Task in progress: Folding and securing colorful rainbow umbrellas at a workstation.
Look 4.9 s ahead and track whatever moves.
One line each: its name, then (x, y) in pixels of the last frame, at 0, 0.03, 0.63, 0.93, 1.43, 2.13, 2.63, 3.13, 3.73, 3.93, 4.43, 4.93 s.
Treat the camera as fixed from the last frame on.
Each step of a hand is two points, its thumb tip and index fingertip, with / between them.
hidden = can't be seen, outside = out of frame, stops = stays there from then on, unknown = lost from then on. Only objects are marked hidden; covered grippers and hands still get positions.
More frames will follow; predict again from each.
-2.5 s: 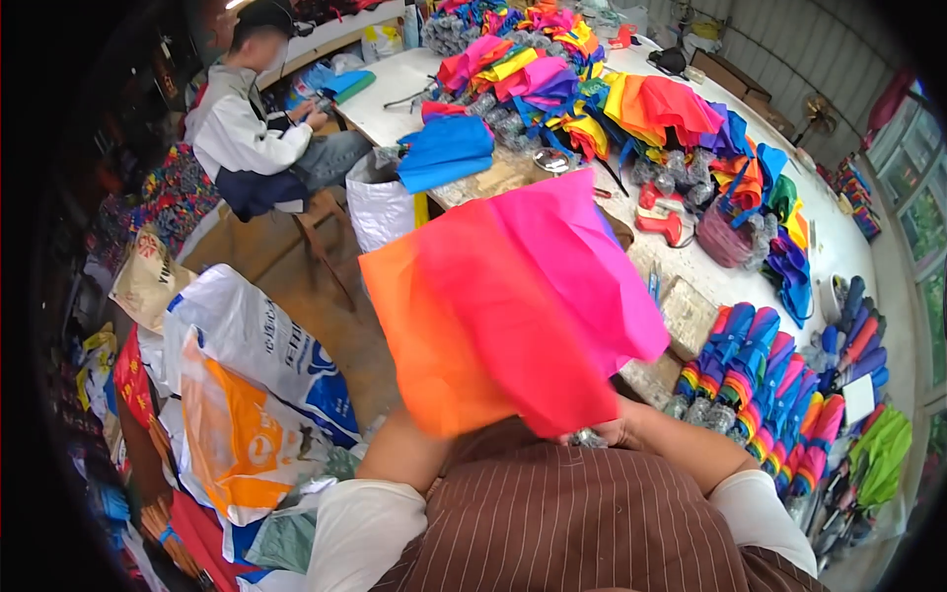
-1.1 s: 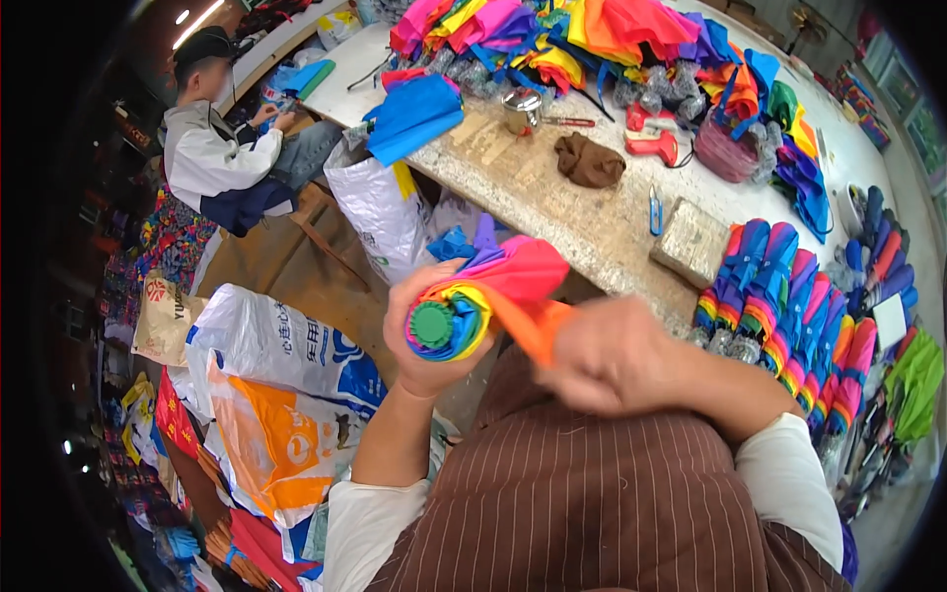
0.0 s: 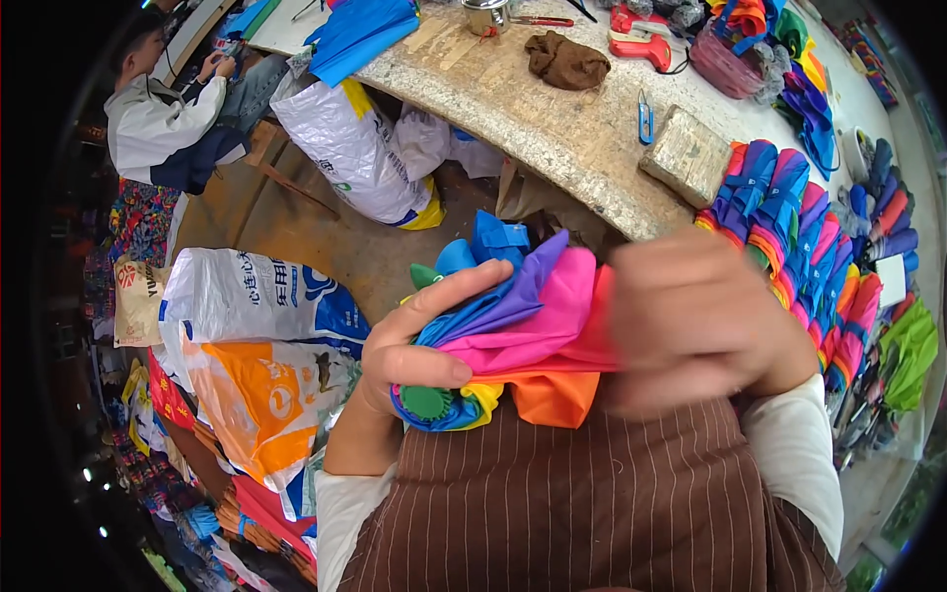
rainbow folding umbrella: (511, 337) (520, 333) (463, 294) (505, 224) (467, 176) (454, 175) (454, 186) (481, 244) (473, 297) (417, 334) (495, 202) (446, 153)
left hand: (465, 383)/(462, 367) (470, 380)/(468, 364) (313, 317)/(238, 157) (293, 163)/outside (391, 63)/outside (373, 39)/outside (403, 125)/(371, 72) (452, 203)/(418, 136) (452, 300)/(403, 201) (366, 462)/(156, 224) (359, 23)/outside (416, 115)/(417, 67)
right hand: (610, 411)/(650, 369) (632, 387)/(669, 347) (515, 98)/(426, 24) (460, 197)/(399, 228) (560, 323)/(435, 221) (483, 281)/(434, 182) (478, 248)/(478, 146) (519, 111)/(526, 93) (491, 202)/(476, 112) (503, 389)/(410, 272) (498, 279)/(457, 215) (487, 248)/(474, 157)

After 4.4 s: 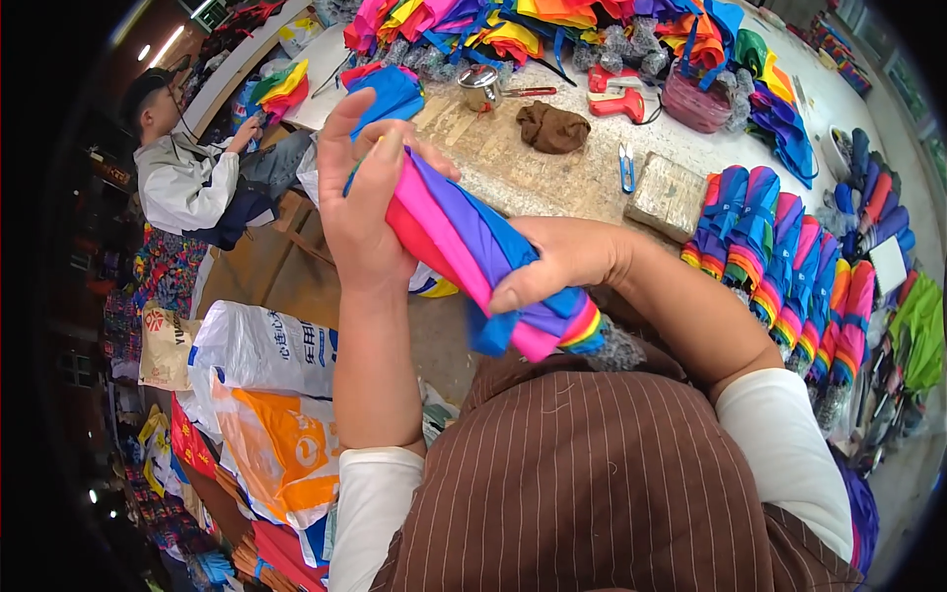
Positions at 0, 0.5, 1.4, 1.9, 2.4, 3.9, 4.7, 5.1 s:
rainbow folding umbrella: (481, 255) (449, 224) (478, 226) (467, 240) (434, 206) hidden hidden hidden
left hand: (383, 141)/(364, 92) (425, 198)/(423, 161) (363, 179)/(405, 169) (410, 189)/(412, 180) (405, 163)/(435, 159) (593, 278)/(598, 284) stops
right hand: (489, 310)/(461, 269) (486, 295)/(473, 226) (508, 198)/(487, 200) (494, 219)/(483, 190) (490, 273)/(468, 193) outside outside unknown

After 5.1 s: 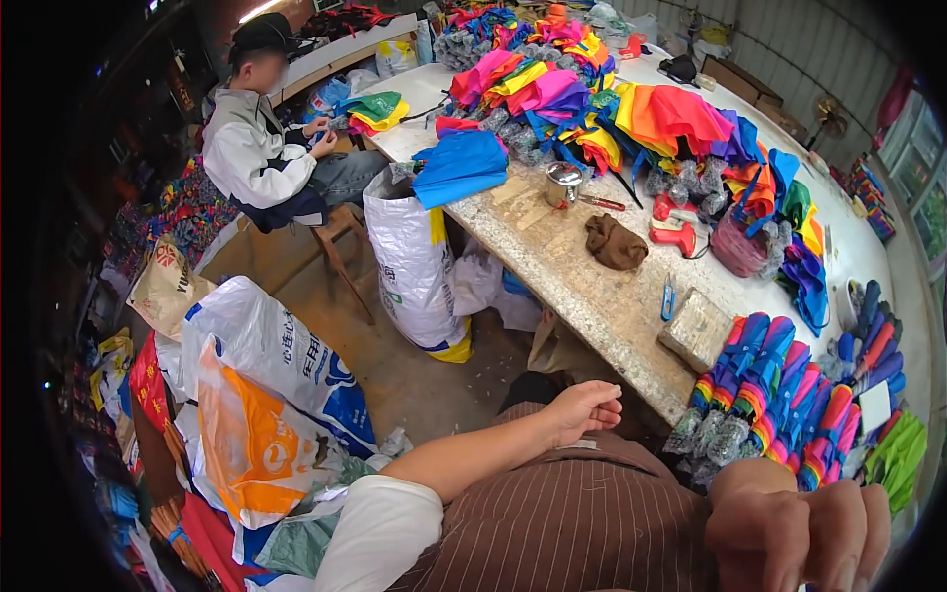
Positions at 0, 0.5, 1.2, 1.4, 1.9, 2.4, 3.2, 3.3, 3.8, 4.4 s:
rainbow folding umbrella: (673, 121) (673, 121) (673, 121) (671, 136) (674, 83) (410, 222) hidden hidden hidden (502, 255)
left hand: (613, 389)/(615, 394) (617, 388)/(619, 394) (572, 291)/(565, 263) (579, 292)/(573, 265) (508, 249)/(514, 240) (382, 241)/(408, 213) unknown
right hand: outside (640, 581)/(597, 578) (705, 184)/(712, 185) (699, 167)/(708, 177) (716, 131)/(681, 125) (501, 329)/(471, 344) (568, 353)/(546, 359) (576, 342)/(553, 355) (586, 306)/(569, 334) (530, 371)/(510, 313)

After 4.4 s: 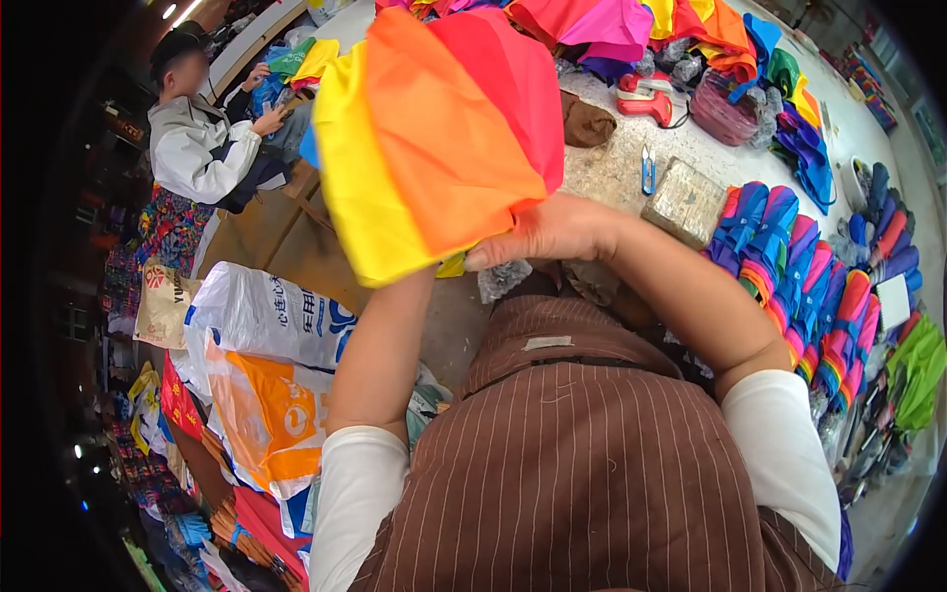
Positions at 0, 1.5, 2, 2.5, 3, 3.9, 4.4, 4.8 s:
rainbow folding umbrella: (436, 148) (480, 215) (462, 213) (465, 210) (534, 202) (498, 236) (491, 238) (609, 170)
left hand: (393, 163)/(423, 136) (442, 183)/(439, 164) (438, 261)/(430, 234) (326, 305)/(383, 251) (344, 229)/(365, 166) (419, 186)/(439, 188) (340, 115)/(415, 87) (308, 110)/(359, 78)
right hand: (484, 267)/(460, 208) (610, 288)/(597, 281) (595, 275)/(586, 248) (607, 226)/(602, 185) (617, 215)/(600, 174) (620, 225)/(617, 200) (634, 208)/(630, 178) (620, 226)/(611, 199)

